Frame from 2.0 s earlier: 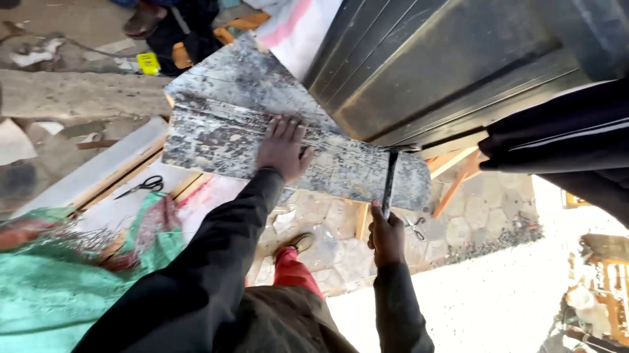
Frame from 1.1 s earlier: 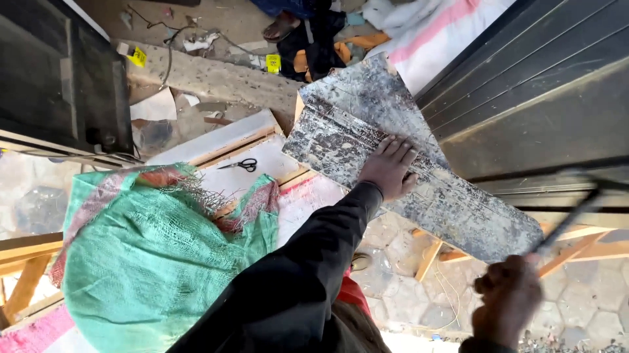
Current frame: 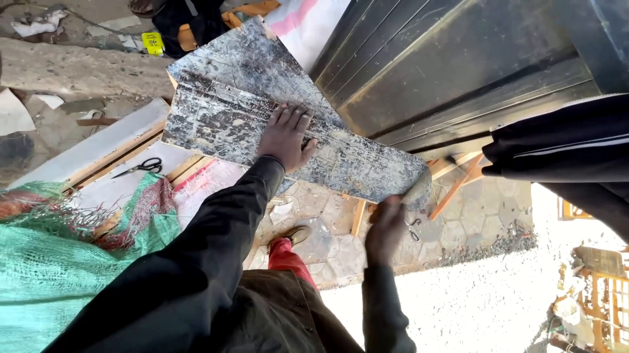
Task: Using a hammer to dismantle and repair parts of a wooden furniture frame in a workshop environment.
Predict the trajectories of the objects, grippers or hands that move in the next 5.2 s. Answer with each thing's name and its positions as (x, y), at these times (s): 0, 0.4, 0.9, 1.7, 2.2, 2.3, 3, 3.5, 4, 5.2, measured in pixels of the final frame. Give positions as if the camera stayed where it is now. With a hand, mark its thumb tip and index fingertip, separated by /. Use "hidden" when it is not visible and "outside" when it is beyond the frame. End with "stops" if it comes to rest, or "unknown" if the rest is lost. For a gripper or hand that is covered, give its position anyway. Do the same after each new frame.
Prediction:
metal hammer with dark handle: (422, 180) (419, 168) (416, 154) (435, 176) (524, 161) (582, 181) (423, 165) (400, 151) (409, 160) (397, 174)
long speckled grey plank with rounded end: (295, 150) (295, 150) (304, 148) (308, 150) (296, 147) (297, 145) (308, 148) (308, 147) (299, 145) (297, 145)
right hand: (390, 200)/(378, 202) (510, 207)/(487, 229) (406, 193)/(392, 210) (417, 201)/(407, 215) (475, 190)/(460, 219) (501, 200)/(472, 228) (391, 191)/(394, 207) (378, 186)/(378, 200) (396, 195)/(395, 219) (393, 199)/(378, 211)

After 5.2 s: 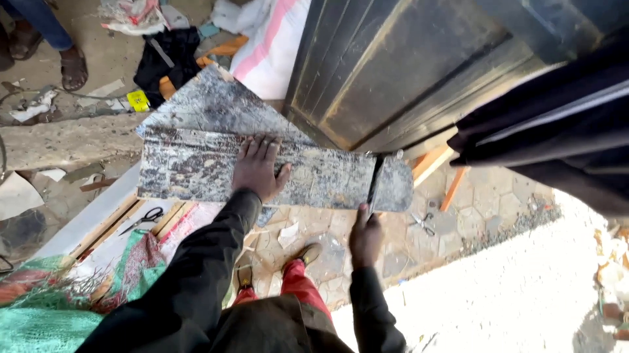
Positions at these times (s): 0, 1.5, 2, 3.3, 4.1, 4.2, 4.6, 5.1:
metal hammer with dark handle: (374, 182) (417, 168) (378, 178) (355, 177) (364, 166) (361, 171) (362, 146) (419, 143)
long speckled grey plank with rounded end: (275, 174) (272, 178) (276, 180) (277, 174) (283, 172) (283, 177) (291, 192) (308, 167)
left hand: (287, 164)/(278, 139) (284, 167)/(274, 142) (283, 171)/(273, 143) (284, 170)/(273, 141) (318, 191)/(318, 210) (316, 192)/(313, 209) (315, 213)/(317, 223) (310, 204)/(313, 203)
right hand: (375, 208)/(365, 223) (394, 210)/(383, 221) (369, 205)/(358, 228) (349, 208)/(353, 230) (358, 199)/(370, 217) (355, 201)/(370, 219) (359, 178)/(379, 190) (400, 179)/(401, 197)

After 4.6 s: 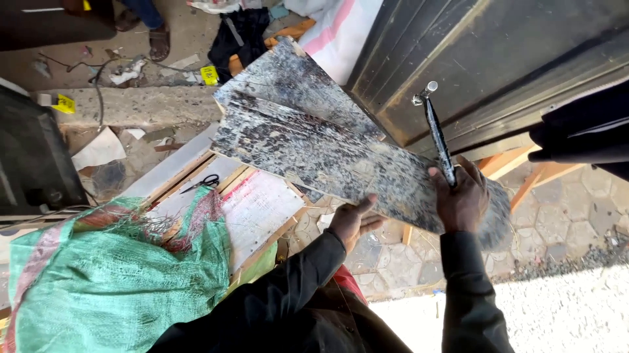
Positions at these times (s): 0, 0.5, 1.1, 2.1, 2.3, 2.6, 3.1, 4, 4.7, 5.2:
metal hammer with dark handle: (437, 134) (508, 136) (375, 170) (423, 199) (423, 200) (418, 194) (410, 199) (425, 187) (445, 151) (428, 149)
long speckled grey plank with rounded end: (354, 172) (377, 148) (345, 107) (310, 168) (310, 169) (328, 168) (324, 193) (349, 194) (354, 198) (363, 206)
left hand: (377, 196)/(375, 207) (376, 184)/(375, 186) (330, 97)/(306, 101) (323, 138)/(293, 156) (326, 131)/(295, 151) (325, 128)/(301, 155) (316, 152)/(294, 174) (330, 166)/(313, 184) (332, 178)/(320, 205) (336, 182)/(329, 213)
right hand: (429, 167)/(448, 183) (477, 173)/(475, 192) (353, 207)/(360, 207) (397, 229)/(389, 246) (396, 227)/(389, 246) (393, 223)/(386, 241) (387, 225)/(380, 243) (409, 214)/(404, 233) (436, 184)/(443, 204) (426, 182)/(431, 201)

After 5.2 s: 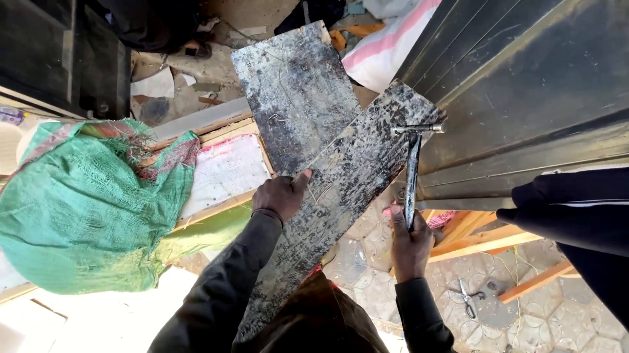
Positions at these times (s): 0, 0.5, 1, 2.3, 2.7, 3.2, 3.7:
metal hammer with dark handle: (413, 174) (427, 181) (426, 174) (405, 194) (464, 198) outside (439, 181)
long speckled grey plank with rounded end: (327, 206) (341, 194) (345, 191) (347, 185) (347, 186) (346, 188) (353, 179)
left hand: (306, 171)/(295, 201) (311, 173)/(302, 194) (316, 174)/(310, 200) (314, 182)/(313, 211) (313, 180)/(313, 199) (313, 182)/(310, 204) (318, 185)/(315, 208)
right hand: (396, 206)/(397, 227) (407, 215)/(406, 237) (425, 213)/(411, 235) (398, 229)/(404, 243) (512, 295)/(503, 292) (554, 248)/(531, 261) (433, 234)/(445, 233)

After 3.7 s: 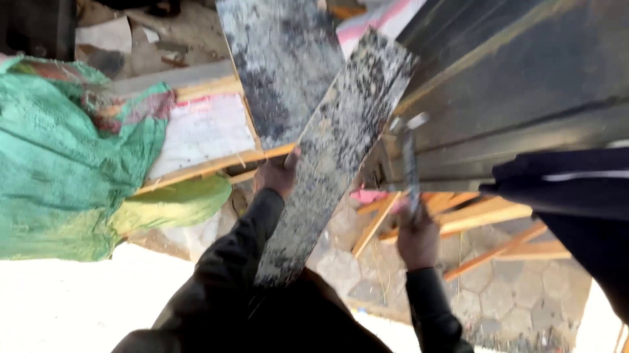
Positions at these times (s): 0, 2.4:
long speckled grey plank with rounded end: (329, 157) (319, 166)
right hand: (402, 213)/(411, 214) (445, 215)/(448, 222)

